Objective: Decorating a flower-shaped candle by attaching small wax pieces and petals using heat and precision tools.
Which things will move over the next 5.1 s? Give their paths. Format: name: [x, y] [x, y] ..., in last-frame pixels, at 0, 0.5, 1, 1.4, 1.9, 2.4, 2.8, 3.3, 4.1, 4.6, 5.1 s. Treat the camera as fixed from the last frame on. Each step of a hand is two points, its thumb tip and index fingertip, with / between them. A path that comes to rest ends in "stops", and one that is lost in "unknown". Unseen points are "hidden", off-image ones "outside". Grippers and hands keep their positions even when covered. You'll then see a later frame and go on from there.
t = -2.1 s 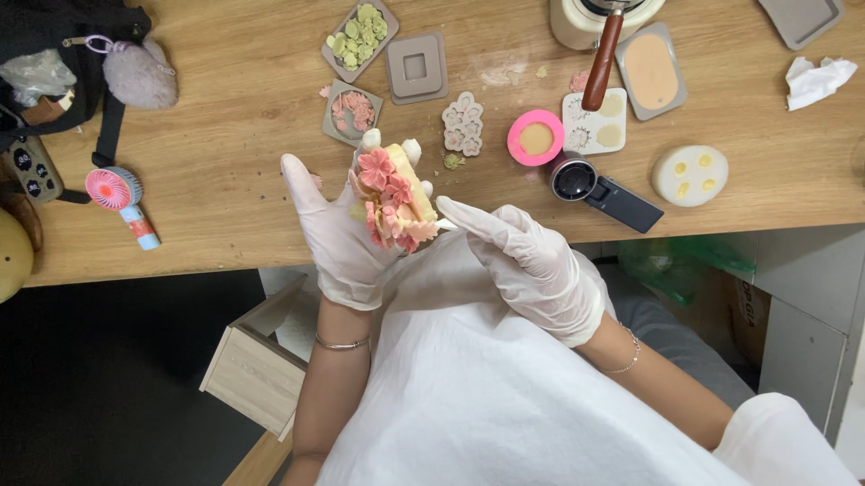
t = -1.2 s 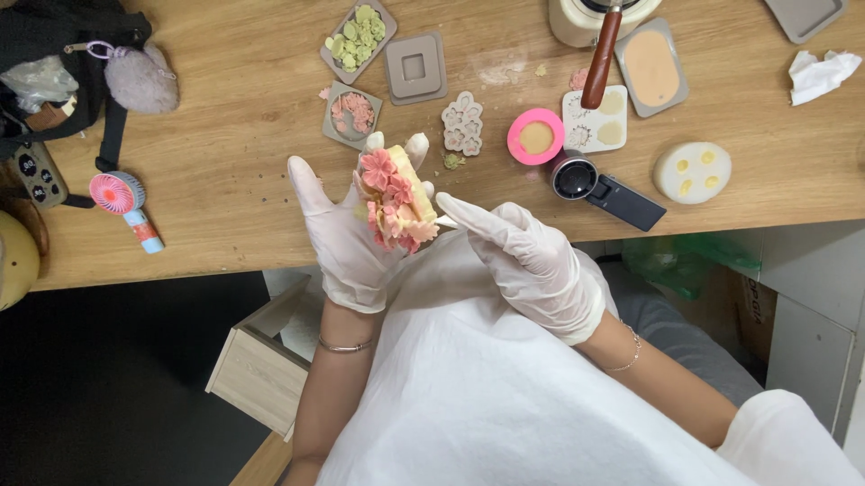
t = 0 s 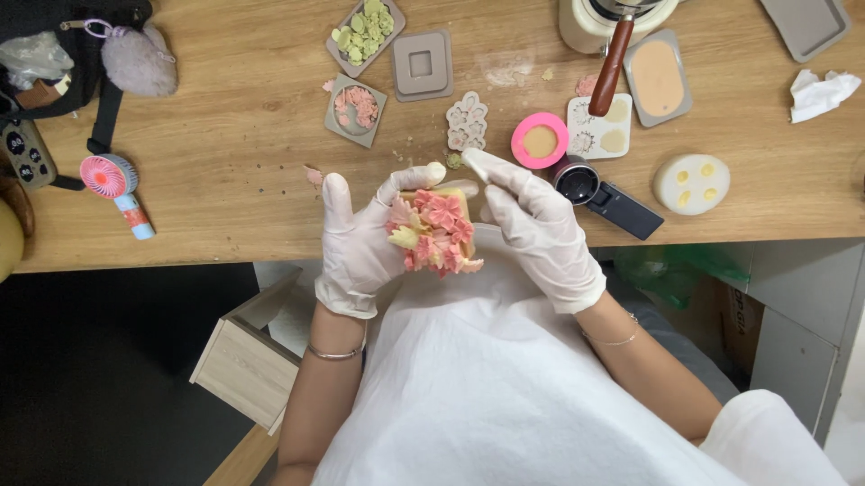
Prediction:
pink floral decorated candle: [434, 231] [447, 229] [455, 220] [468, 177] [444, 174] [437, 188] [432, 185] [429, 185] [444, 186] [473, 164] [490, 147]
yellow sculpting tool with white tips: [480, 171] [528, 229] [515, 218] [544, 199] [522, 195] [498, 191] [484, 184] [474, 178] [507, 189] [534, 181] [555, 178]
left hand: [319, 174]/[433, 179] [353, 208]/[439, 155] [388, 161]/[416, 133] [376, 136]/[425, 109] [385, 151]/[438, 116] [377, 159]/[433, 127] [376, 157]/[424, 126] [370, 153]/[422, 132] [382, 155]/[436, 138] [371, 132]/[451, 111] [443, 178]/[469, 107]
right hand: [488, 195]/[472, 161] [510, 193]/[484, 187] [513, 177]/[495, 206] [553, 159]/[517, 160] [551, 169]/[511, 149] [506, 202]/[495, 159] [490, 197]/[483, 156] [483, 193]/[475, 155] [506, 162]/[477, 166] [545, 138]/[514, 153] [579, 119]/[552, 129]

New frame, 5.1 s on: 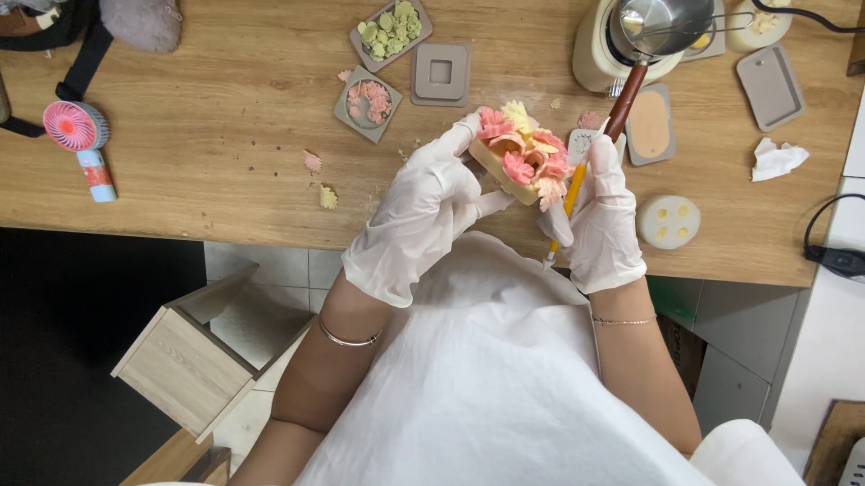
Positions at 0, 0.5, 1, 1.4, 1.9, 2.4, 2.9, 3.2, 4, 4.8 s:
pink floral decorated candle: [520, 154] [537, 153] [530, 167] [519, 147] [486, 123] [483, 128] [486, 131] [488, 133] [477, 137] [480, 139]
yellow sculpting tool with white tips: [573, 193] [580, 192] [583, 177] [584, 175] [528, 174] [530, 171] [535, 177] [533, 176] [525, 169] [521, 169]
left hand: [479, 177]/[508, 112] [499, 168]/[500, 113] [501, 214]/[509, 130] [493, 181]/[483, 110] [482, 158]/[438, 114] [485, 165]/[438, 115] [492, 173]/[438, 113] [493, 175]/[440, 115] [482, 169]/[439, 134] [485, 176]/[442, 134]
right hand: [606, 141]/[574, 147] [622, 135]/[590, 131] [622, 117]/[592, 129] [620, 126]/[580, 116] [518, 179]/[548, 111] [520, 179]/[544, 111] [522, 183]/[546, 113] [521, 189]/[542, 114] [516, 178]/[526, 120] [517, 186]/[528, 121]

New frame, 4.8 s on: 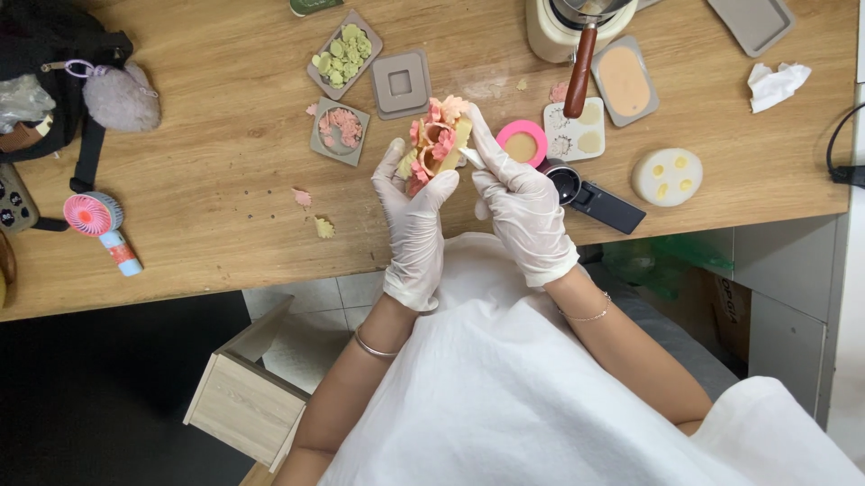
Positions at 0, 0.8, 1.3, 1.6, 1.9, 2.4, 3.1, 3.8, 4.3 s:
pink floral decorated candle: [437, 142] [446, 148] [451, 150] [455, 146] [445, 131] [463, 136] [466, 143] [365, 74] [368, 160]
yellow sculpting tool with white tips: [478, 163] [490, 167] [490, 149] [537, 182] [519, 186] [507, 193] [525, 204] [544, 136] [491, 197]
left hand: [447, 177]/[402, 144] [435, 168]/[448, 145] [443, 169]/[455, 140] [434, 166]/[447, 130] [450, 175]/[433, 127] [490, 183]/[402, 128] [479, 192]/[403, 126] [400, 180]/outside [361, 227]/outside
right hand: [478, 181]/[475, 116] [471, 161]/[491, 93] [482, 155]/[486, 99] [529, 135]/[512, 113] [500, 155]/[477, 144] [515, 140]/[485, 130] [523, 171]/[514, 170] [519, 133]/[483, 27] [493, 202]/[487, 192]

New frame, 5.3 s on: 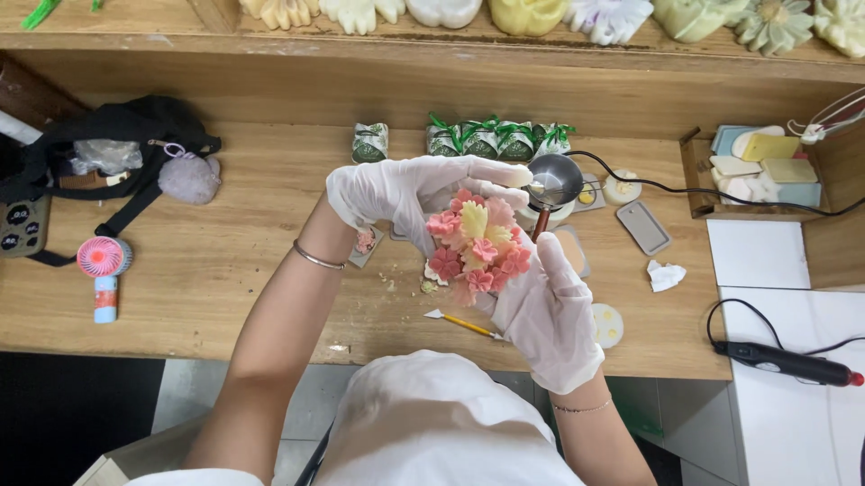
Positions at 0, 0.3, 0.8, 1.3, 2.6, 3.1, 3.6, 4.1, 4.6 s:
pink floral decorated candle: [477, 244] [526, 223] [532, 206] [438, 222] [391, 223] [402, 217] [381, 217] [377, 73] [413, 39]
white round-petal flower candle: [443, 11] [443, 11] [443, 11] [443, 11] outside outside outside stops
pale white daisy candle: [362, 12] [362, 12] [362, 12] [362, 12] [362, 12] [362, 12] outside outside outside
left hand: [430, 268]/[525, 175] [463, 197]/[502, 145] [515, 274]/[499, 143] [454, 258]/[427, 169] [366, 205]/[390, 184] [412, 261]/[386, 177] [393, 261]/[360, 181] [391, 133]/[333, 30] [418, 103]/[361, 1]
right hand: [552, 236]/[492, 213] [604, 235]/[547, 190] [638, 228]/[572, 167] [607, 232]/[581, 179] [527, 6]/outside outside [368, 38]/outside outside outside

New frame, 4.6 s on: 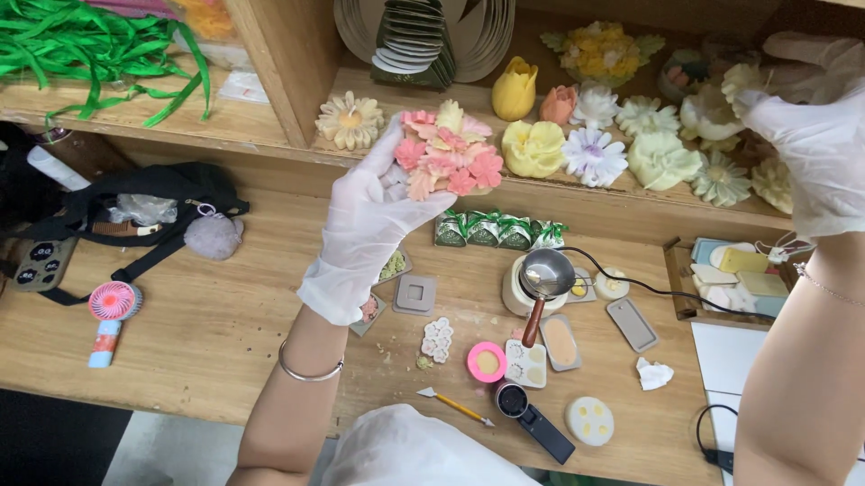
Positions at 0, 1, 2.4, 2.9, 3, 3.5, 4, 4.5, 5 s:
pale white daisy candle: [745, 89] [715, 95] [615, 121] hidden hidden hidden hidden hidden hidden
black handheld fan: [534, 420] [534, 420] [534, 420] [534, 420] [534, 420] [534, 420] [535, 419] [542, 402] [567, 434]
white multi-flower silicone mold: [437, 339] [437, 339] [437, 339] [437, 339] [437, 339] [437, 339] [437, 339] [459, 336] [463, 331]
left hand: [450, 201]/[410, 117] [435, 193]/[404, 174] unknown
right hand: [740, 97]/[759, 93] [697, 103]/[727, 55] [622, 286]/[646, 235] unknown

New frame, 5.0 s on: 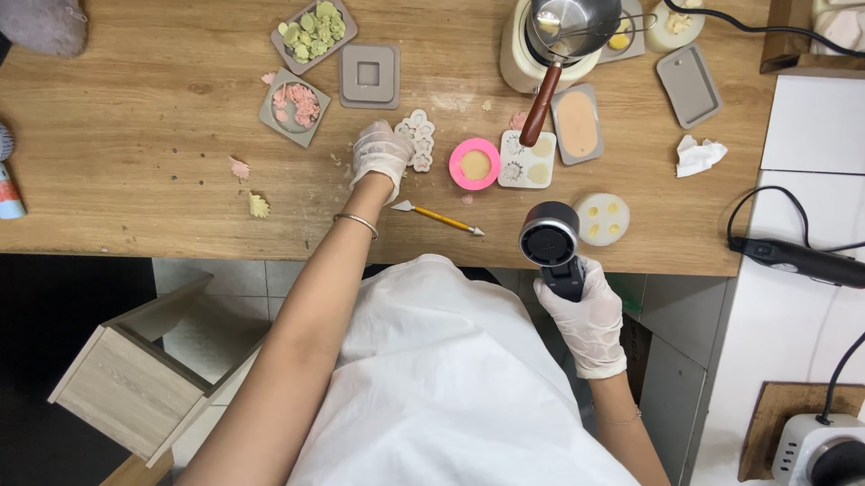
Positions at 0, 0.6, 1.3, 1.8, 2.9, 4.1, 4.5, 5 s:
black handheld fan: [557, 257] [531, 221] [516, 197] [529, 196] stops
white multi-flower silicone mold: [415, 140] [414, 145] [466, 224] [431, 225] [437, 193] [444, 175] [456, 170] [429, 168]
left hand: [403, 140]/[391, 140] [384, 165]/[387, 171] [428, 240]/[433, 219] [404, 235]/[404, 208] [444, 187]/[420, 193] [433, 177]/[420, 164] [436, 183]/[422, 162] [417, 168]/[403, 159]
right hand: [538, 282]/[562, 264] [517, 242]/[543, 224] [503, 220]/[535, 199] [449, 246]/[454, 226] [463, 221]/[456, 188] [456, 196]/[446, 167] [467, 192]/[460, 171] [469, 176]/[452, 162]

